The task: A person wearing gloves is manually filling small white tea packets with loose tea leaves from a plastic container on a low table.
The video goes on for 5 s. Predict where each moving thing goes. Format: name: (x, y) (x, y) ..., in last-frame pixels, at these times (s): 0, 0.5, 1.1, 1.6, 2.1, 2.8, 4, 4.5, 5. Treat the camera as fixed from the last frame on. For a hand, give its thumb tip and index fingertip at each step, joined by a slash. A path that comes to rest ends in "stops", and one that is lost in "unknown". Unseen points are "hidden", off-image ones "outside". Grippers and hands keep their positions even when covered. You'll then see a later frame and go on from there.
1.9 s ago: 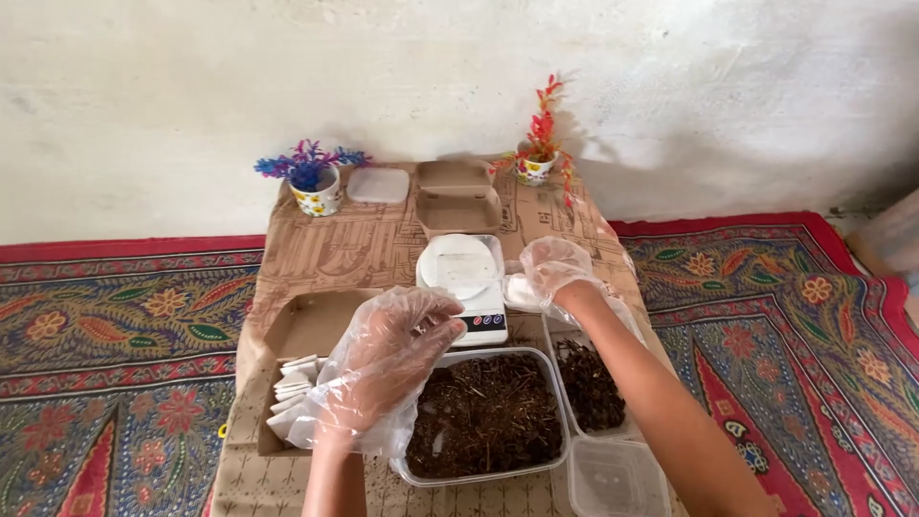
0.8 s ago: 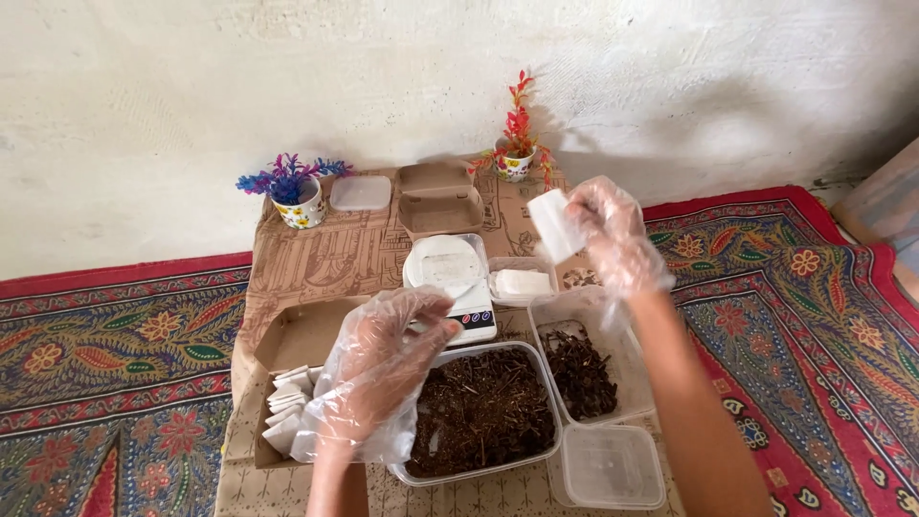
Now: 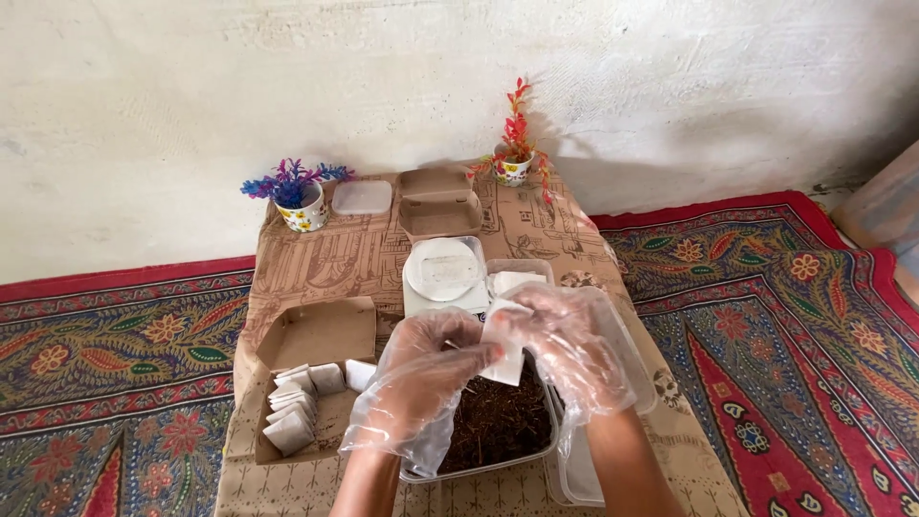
small white tea packet: (504, 342) (477, 299) (430, 314) (467, 301) (486, 307) (485, 309) (489, 321) (480, 332) (483, 330)
left hand: (512, 350)/(500, 352) (475, 318)/(443, 336) (410, 285)/(401, 296) (459, 310)/(438, 305) (469, 310)/(442, 319) (489, 323)/(471, 318) (501, 335)/(491, 305) (490, 333)/(483, 319) (493, 346)/(481, 315)
right hand: (528, 336)/(512, 299) (468, 351)/(494, 306) (491, 319)/(492, 265) (474, 339)/(474, 339) (495, 320)/(506, 326) (494, 319)/(496, 317) (485, 367)/(508, 326) (489, 385)/(512, 350) (496, 363)/(532, 337)

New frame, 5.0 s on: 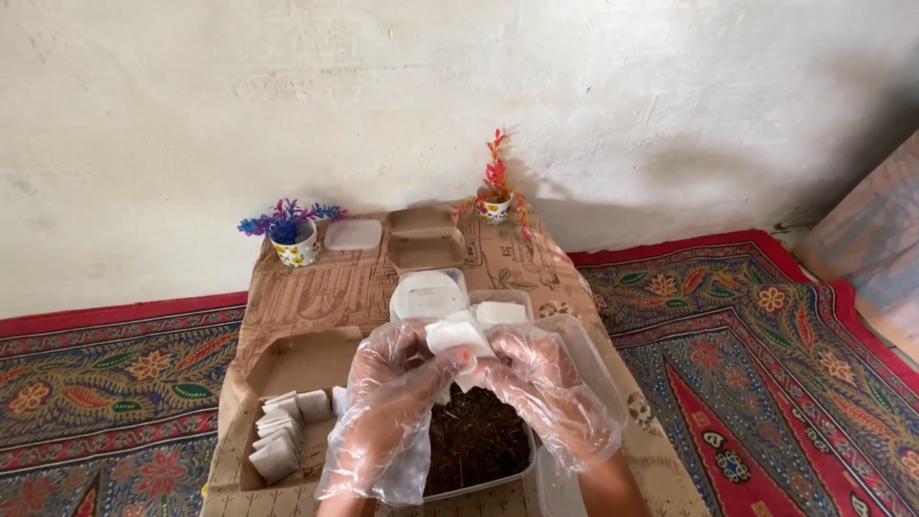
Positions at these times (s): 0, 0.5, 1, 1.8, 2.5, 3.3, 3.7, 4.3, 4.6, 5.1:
small white tea packet: (459, 340) (469, 353) (460, 361) (470, 368) (470, 349) (460, 339) stops
left hand: (469, 357)/(459, 331) (477, 369)/(471, 351) (462, 362)/(452, 352) (467, 375)/(472, 379) (480, 362)/(478, 347) (472, 389)/(456, 362) (473, 375)/(458, 357) (471, 377)/(465, 367) (467, 375)/(460, 367) (471, 379)/(460, 361)
right hand: (467, 361)/(497, 339) (474, 390)/(474, 349) (481, 401)/(503, 366) (473, 377)/(478, 370) (487, 348)/(482, 339) (495, 339)/(492, 332) (477, 368)/(473, 358) (485, 367)/(476, 362) (483, 367)/(474, 360) (478, 368)/(469, 362)

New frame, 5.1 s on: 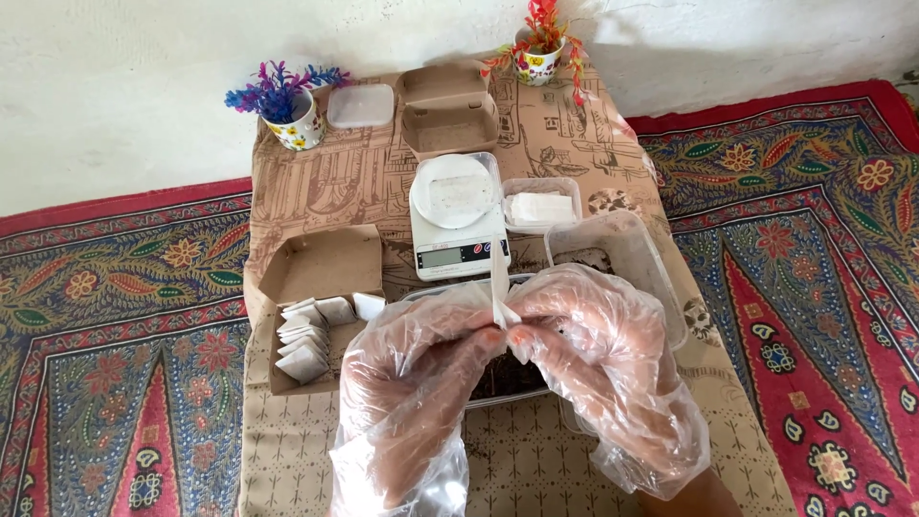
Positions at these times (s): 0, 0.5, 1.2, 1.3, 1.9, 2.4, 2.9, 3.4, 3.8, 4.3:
small white tea packet: (500, 290) (498, 290) (503, 322) (503, 329) (506, 300) (510, 298) (521, 298) (517, 316) (500, 320) (401, 298)
left hand: (505, 341)/(491, 316) (499, 337)/(488, 320) (491, 328)/(444, 238) (500, 335)/(459, 242) (497, 316)/(478, 295) (497, 323)/(492, 296) (499, 323)/(505, 304) (491, 326)/(513, 302) (471, 328)/(484, 298) (366, 308)/(373, 285)
right hand: (516, 335)/(503, 320) (512, 338)/(504, 317) (543, 332)/(570, 319) (545, 339)/(571, 338) (536, 319)/(535, 315) (531, 312)/(530, 297) (509, 316)/(495, 307) (553, 312)/(526, 301) (519, 329)/(512, 298) (518, 379)/(497, 339)

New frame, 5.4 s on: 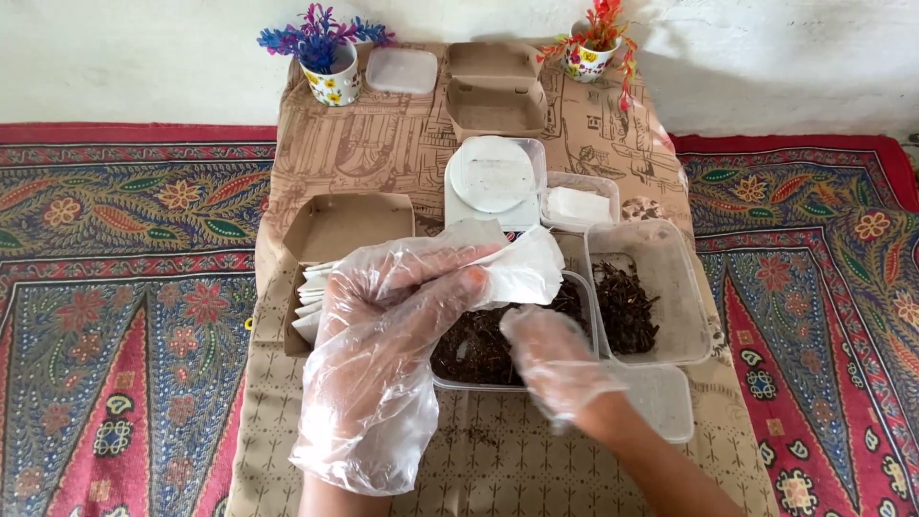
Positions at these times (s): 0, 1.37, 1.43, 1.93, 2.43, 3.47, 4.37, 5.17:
right hand: (621, 384)/(533, 330) (518, 345)/(488, 330) (593, 368)/(495, 323) (452, 309)/(457, 328) (547, 293)/(518, 332) (529, 365)/(478, 334) (567, 321)/(523, 305) (539, 329)/(522, 332)

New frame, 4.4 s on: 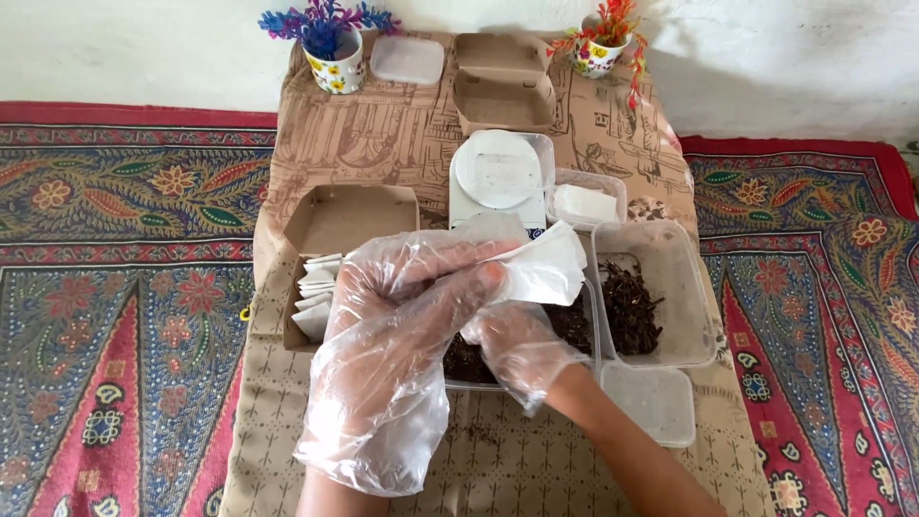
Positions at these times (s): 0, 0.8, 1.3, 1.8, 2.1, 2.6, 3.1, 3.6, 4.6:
small white tea packet: (543, 269) (537, 271) (532, 269) (513, 232) (508, 216) (502, 289) (510, 298) stops
left hand: (503, 273)/(508, 248) (494, 273)/(497, 254) (492, 273)/(501, 251) (497, 237)/(503, 228) (486, 220)/(487, 214) (484, 284)/(487, 281) (497, 296)/(500, 291) (494, 301)/(501, 294) (491, 302)/(491, 295)
right hand: (571, 321)/(526, 304) (540, 328)/(523, 331) (494, 306)/(490, 313) (468, 310)/(467, 322) (499, 311)/(497, 302) (566, 304)/(557, 280) (534, 307)/(539, 294) (530, 303)/(530, 282) (538, 306)/(537, 300)

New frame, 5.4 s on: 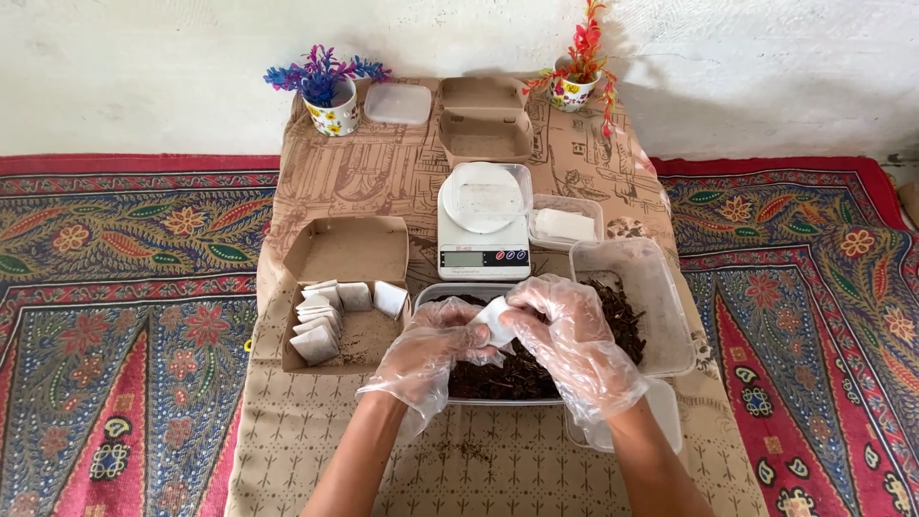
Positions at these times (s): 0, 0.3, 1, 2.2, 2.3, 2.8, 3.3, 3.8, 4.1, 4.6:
small white tea packet: (495, 322) (500, 328) (492, 327) (495, 320) (495, 316) (507, 311) (498, 188) (473, 176) stops
left hand: (490, 333)/(489, 321) (481, 323)/(487, 309) (492, 344)/(497, 329) (499, 359)/(497, 335) (496, 353)/(493, 332) (491, 348)/(495, 323) (464, 290)/(454, 272) stops
right hand: (506, 315)/(509, 310) (506, 313)/(508, 312) (501, 311)/(509, 318) (503, 321)/(516, 305) (502, 321)/(517, 304) (524, 306)/(530, 297) (511, 189)/(524, 195) (510, 163)/(519, 163) (563, 186)/(576, 192) (564, 206)/(562, 216)

